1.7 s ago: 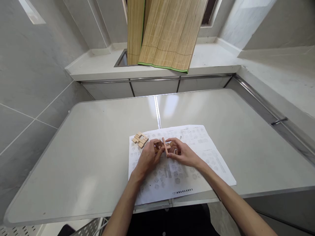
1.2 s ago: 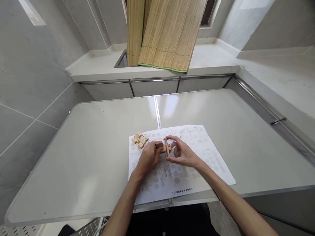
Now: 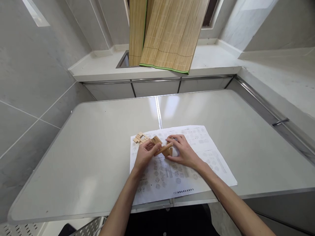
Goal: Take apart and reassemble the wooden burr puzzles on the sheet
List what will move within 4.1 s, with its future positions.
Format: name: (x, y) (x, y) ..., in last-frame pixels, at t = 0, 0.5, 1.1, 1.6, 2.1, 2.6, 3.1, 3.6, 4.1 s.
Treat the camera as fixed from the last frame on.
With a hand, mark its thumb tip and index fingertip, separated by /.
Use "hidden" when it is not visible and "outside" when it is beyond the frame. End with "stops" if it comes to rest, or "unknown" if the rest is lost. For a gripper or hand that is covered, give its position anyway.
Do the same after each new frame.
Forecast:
brown flat wooden piece with closed slot: (165, 147) (164, 148) (170, 147) (171, 148) (171, 147) (171, 147) (174, 142) (176, 141) (177, 143)
brown flat wooden piece with notched slot: (160, 145) (161, 147) (165, 148) (164, 147) (163, 144) (163, 144) (161, 154) (162, 158) (162, 158)
left hand: (161, 144)/(160, 145) (160, 142)/(158, 145) (164, 144)/(160, 147) (161, 142)/(156, 146) (159, 140)/(153, 144) (156, 138)/(150, 143) (161, 144)/(161, 144) stops
right hand: (167, 156)/(164, 140) (169, 152)/(167, 141) (168, 157)/(169, 134) (170, 156)/(169, 137) (169, 153)/(170, 136) (170, 153)/(173, 135) (169, 151)/(174, 131) (170, 150)/(174, 129) (174, 153)/(175, 131)

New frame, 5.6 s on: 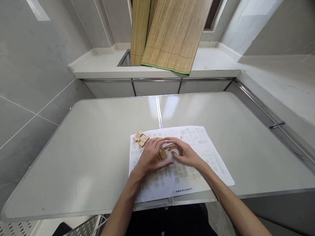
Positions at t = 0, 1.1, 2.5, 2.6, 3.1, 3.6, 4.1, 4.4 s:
brown flat wooden piece with notched slot: (162, 153) (141, 157) stops
pale notched wooden block: (137, 136) (137, 136) (137, 136) (137, 136) (138, 141) stops
left hand: (172, 161)/(170, 142) (127, 133)/(129, 135) (136, 130)/(136, 132) (138, 131)/(137, 132) (149, 143)/(149, 136) (145, 139)/(146, 135) stops
right hand: (171, 153)/(165, 142) (176, 145)/(171, 145) stops

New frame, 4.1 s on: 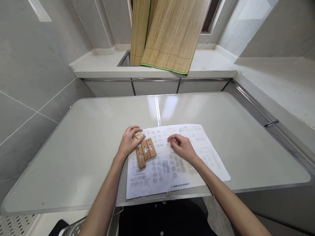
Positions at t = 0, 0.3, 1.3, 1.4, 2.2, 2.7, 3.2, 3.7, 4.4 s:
pale notched wooden block: (136, 138) (136, 137) (166, 142) (168, 142) (167, 136) (166, 137) (165, 136) (165, 136) (166, 138)
pale notched wooden block: (139, 135) (139, 135) (170, 140) (172, 141) (176, 134) (181, 134) (177, 133) (174, 131) (170, 134)
pale notched wooden key block: (142, 134) (142, 134) (175, 139) (177, 140) (180, 134) (184, 133) (182, 138) (180, 139) (180, 141)
left hand: (144, 136)/(143, 132) (144, 136)/(143, 132) (176, 142)/(176, 131) (179, 144)/(181, 133) (172, 143)/(166, 127) (172, 144)/(169, 128) (170, 144)/(164, 129) stops
right hand: (173, 141)/(168, 142) (173, 141)/(168, 141) (178, 130)/(169, 133) (178, 130)/(170, 135) (180, 127)/(170, 130) (185, 127)/(176, 130) (181, 128)/(174, 136) (179, 130)/(172, 135) (179, 132)/(173, 140)

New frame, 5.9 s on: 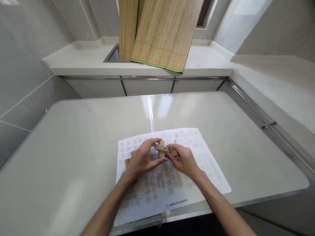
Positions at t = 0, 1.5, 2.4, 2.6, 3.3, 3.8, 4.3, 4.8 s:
pale notched wooden block: (161, 148) (162, 147) (163, 147) (162, 147) (159, 143) stops
pale notched wooden key block: (174, 153) (173, 152) (173, 152) (174, 152) (177, 146) (172, 139) (166, 149) (166, 151)
right hand: (167, 153)/(167, 151) (168, 152)/(166, 149) (168, 152)/(165, 149) (168, 152)/(166, 149) (176, 142)/(173, 144) (178, 140)/(174, 139) (171, 146)/(169, 150) (170, 148)/(163, 148)

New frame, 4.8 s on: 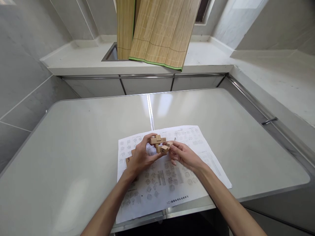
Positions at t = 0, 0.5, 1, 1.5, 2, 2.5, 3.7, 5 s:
pale notched wooden block: (158, 146) (160, 148) (161, 149) (163, 153) (163, 155) (166, 161) (163, 151) (191, 132)
pale notched wooden block: (158, 140) (160, 142) (161, 143) (163, 146) (164, 149) (166, 153) (162, 148) (191, 130)
pale notched wooden key block: (165, 149) (167, 149) (167, 149) (169, 149) (169, 151) (170, 153) (168, 150) (193, 129)
left hand: (165, 153)/(158, 136) (166, 155)/(159, 137) (166, 157)/(160, 139) (168, 163)/(164, 141) (168, 168)/(166, 144) (169, 173)/(170, 149) (169, 161)/(165, 142) (162, 151)/(166, 143)
right hand: (170, 146)/(163, 146) (168, 145)/(160, 142) (168, 149)/(163, 140) (169, 152)/(165, 144) (168, 156)/(165, 148) (168, 159)/(164, 149) (170, 145)/(170, 155) (195, 130)/(197, 133)

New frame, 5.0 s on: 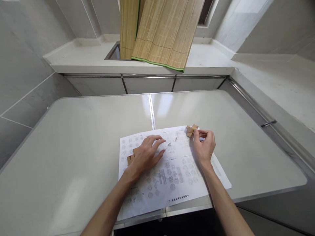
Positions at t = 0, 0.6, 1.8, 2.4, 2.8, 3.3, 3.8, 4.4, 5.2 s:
left hand: (163, 150)/(167, 142) (157, 146)/(160, 140) (133, 141)/(133, 142) (134, 145)/(135, 146) (133, 146)/(134, 146) (134, 147)/(135, 147) (134, 147)/(135, 146) (126, 156)/(126, 151) (125, 168)/(127, 161)
right hand: (196, 130)/(198, 133) (197, 131)/(200, 132) (173, 147)/(171, 147) (171, 149)/(169, 149) (160, 160)/(158, 160) (153, 169)/(148, 165) (151, 171)/(146, 165) (153, 169)/(155, 169) (153, 169)/(152, 164)

